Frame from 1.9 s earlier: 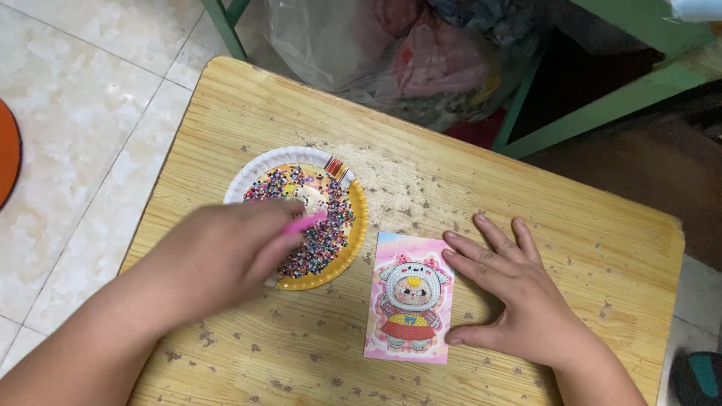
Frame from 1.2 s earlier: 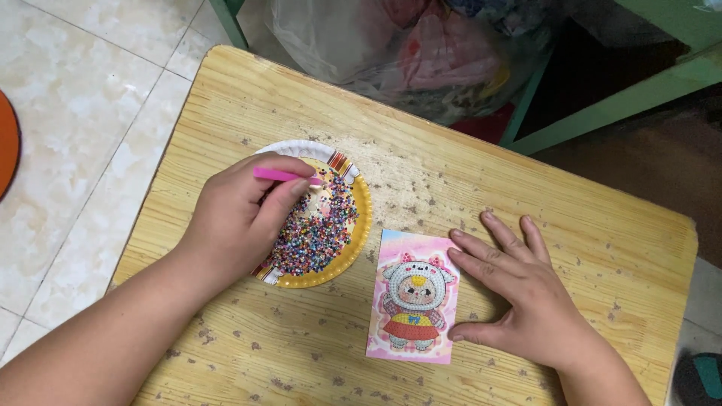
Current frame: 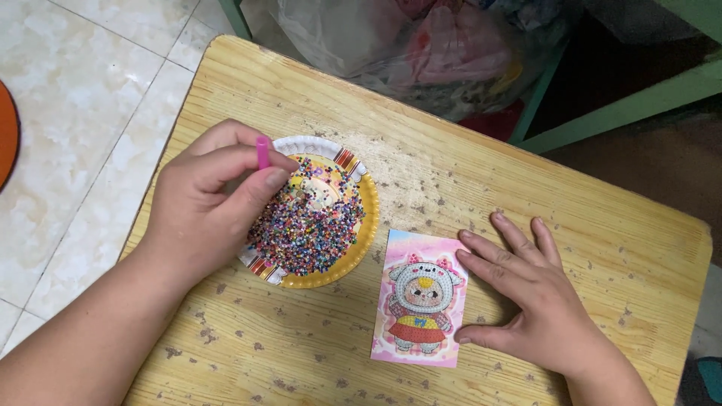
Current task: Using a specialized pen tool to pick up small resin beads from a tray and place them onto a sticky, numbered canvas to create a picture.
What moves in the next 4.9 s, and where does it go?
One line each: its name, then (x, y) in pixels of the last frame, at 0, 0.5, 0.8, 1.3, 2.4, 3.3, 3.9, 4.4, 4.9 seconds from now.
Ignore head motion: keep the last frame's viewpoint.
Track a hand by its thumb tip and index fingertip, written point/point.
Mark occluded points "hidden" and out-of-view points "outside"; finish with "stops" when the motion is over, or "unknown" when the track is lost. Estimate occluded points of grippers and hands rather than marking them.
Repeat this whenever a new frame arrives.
pink diamond painting pen: (264, 158) (241, 142) (240, 140) (228, 144) (236, 139) (222, 152) (258, 179) (237, 163) (241, 145)
left hand: (284, 171)/(293, 162) (254, 137)/(261, 148) (252, 136)/(263, 149) (234, 131)/(260, 158) (250, 145)/(267, 164) (236, 136)/(256, 174) (273, 160)/(301, 184) (250, 144)/(270, 178) (256, 153)/(261, 194)

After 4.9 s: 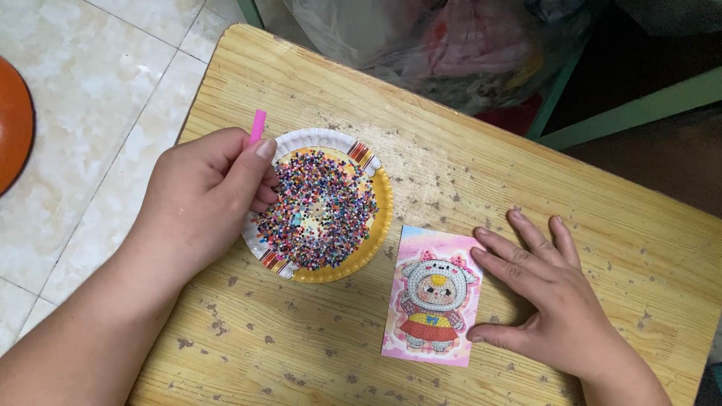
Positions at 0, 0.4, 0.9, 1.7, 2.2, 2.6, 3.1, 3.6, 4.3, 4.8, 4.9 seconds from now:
pink diamond painting pen: (255, 135) (256, 153) (275, 159) (271, 160) (279, 164) (282, 164) (284, 164) (292, 184) (416, 280) (421, 283) (423, 283)
left hand: (270, 144)/(274, 185) (274, 151)/(281, 175) (294, 159)/(290, 182) (291, 162)/(287, 184) (298, 165)/(295, 184) (301, 165)/(293, 185) (301, 167)/(289, 184) (317, 206)/(319, 194) (432, 290)/(435, 278) stops

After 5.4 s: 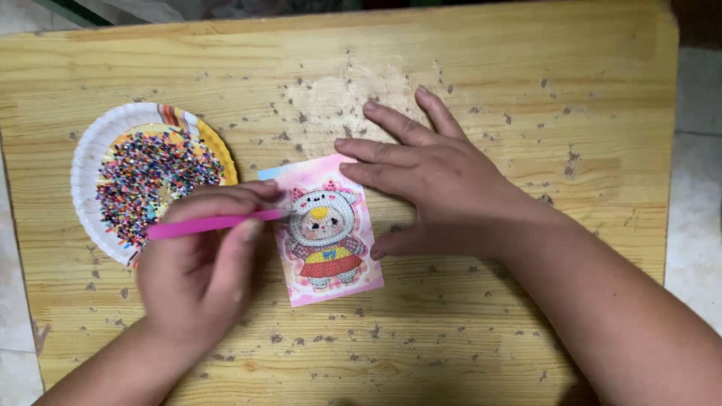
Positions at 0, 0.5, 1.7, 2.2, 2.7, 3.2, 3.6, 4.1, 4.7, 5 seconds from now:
pink diamond painting pen: (217, 223) (97, 196) (43, 197) (34, 207) (29, 175) (28, 185) (78, 180) (81, 177) (76, 177) (67, 174)
left hand: (251, 222)/(248, 209) (111, 208)/(124, 190) (74, 200)/(99, 203) (31, 181)/(70, 185) (43, 172)/(54, 170) (25, 167)/(67, 180) (89, 177)/(104, 178) (92, 171)/(110, 172) (81, 171)/(101, 175) (73, 165)/(93, 174)

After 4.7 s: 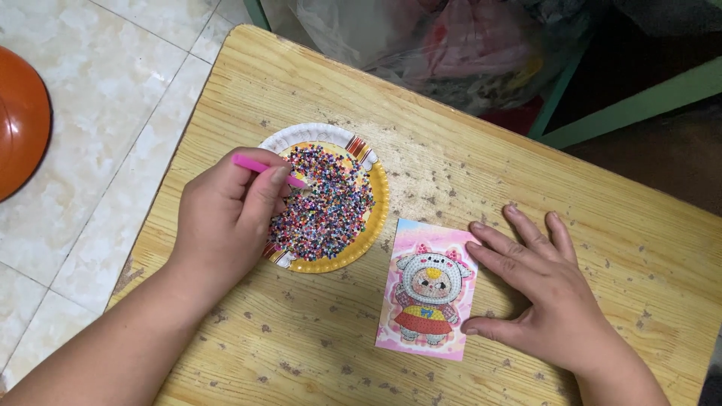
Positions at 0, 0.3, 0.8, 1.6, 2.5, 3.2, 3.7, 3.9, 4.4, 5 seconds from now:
pink diamond painting pen: (271, 173) (262, 165) (258, 165) (265, 169) (274, 176) (267, 177) (369, 288) (411, 296) (415, 294) (416, 292)
left hand: (279, 170)/(288, 178) (273, 161)/(278, 173) (266, 160)/(274, 170) (274, 166)/(282, 181) (283, 174)/(293, 180) (278, 174)/(287, 180) (383, 299)/(390, 286) (420, 305)/(429, 294) (422, 301)/(428, 290) (425, 300)/(428, 288)

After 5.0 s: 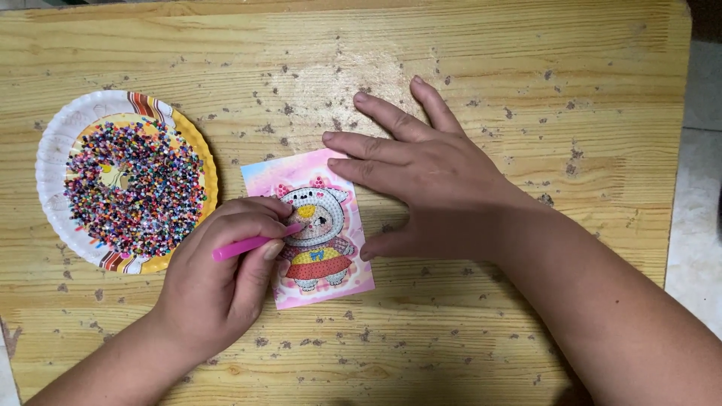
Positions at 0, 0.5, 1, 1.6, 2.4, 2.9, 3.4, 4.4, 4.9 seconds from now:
pink diamond painting pen: (259, 241) outside outside (4, 187) outside outside (76, 182) outside (141, 211)
left hand: (275, 246)/(278, 230) outside/(4, 185) outside (21, 191)/(56, 189) outside/(38, 165) (1, 178)/(38, 195) (83, 197)/(110, 185) (14, 187)/(21, 167) (140, 218)/(144, 210)

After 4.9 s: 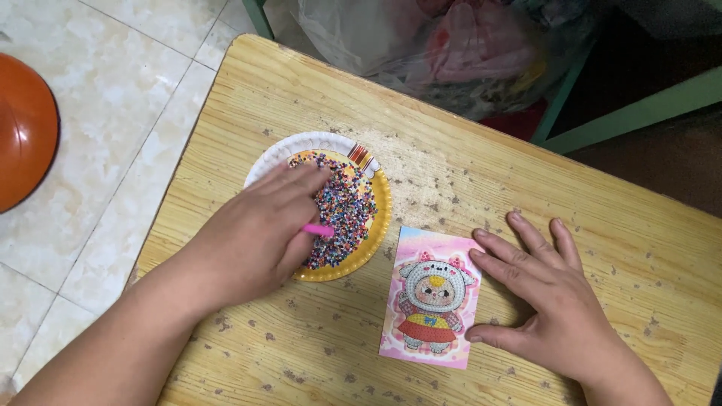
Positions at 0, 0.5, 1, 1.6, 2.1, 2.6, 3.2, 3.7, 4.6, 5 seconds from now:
pink diamond painting pen: (317, 230) (242, 196) (243, 180) (325, 207) (254, 158) (242, 158) (239, 158) (233, 158) (251, 162) (257, 187)
left hand: (317, 236)/(315, 229) (258, 190)/(283, 183) (280, 178)/(280, 170) (323, 230)/(329, 207) (265, 177)/(277, 167) (259, 164)/(267, 184) (258, 160)/(266, 172) (250, 159)/(258, 166) (266, 164)/(272, 172) (288, 198)/(295, 189)

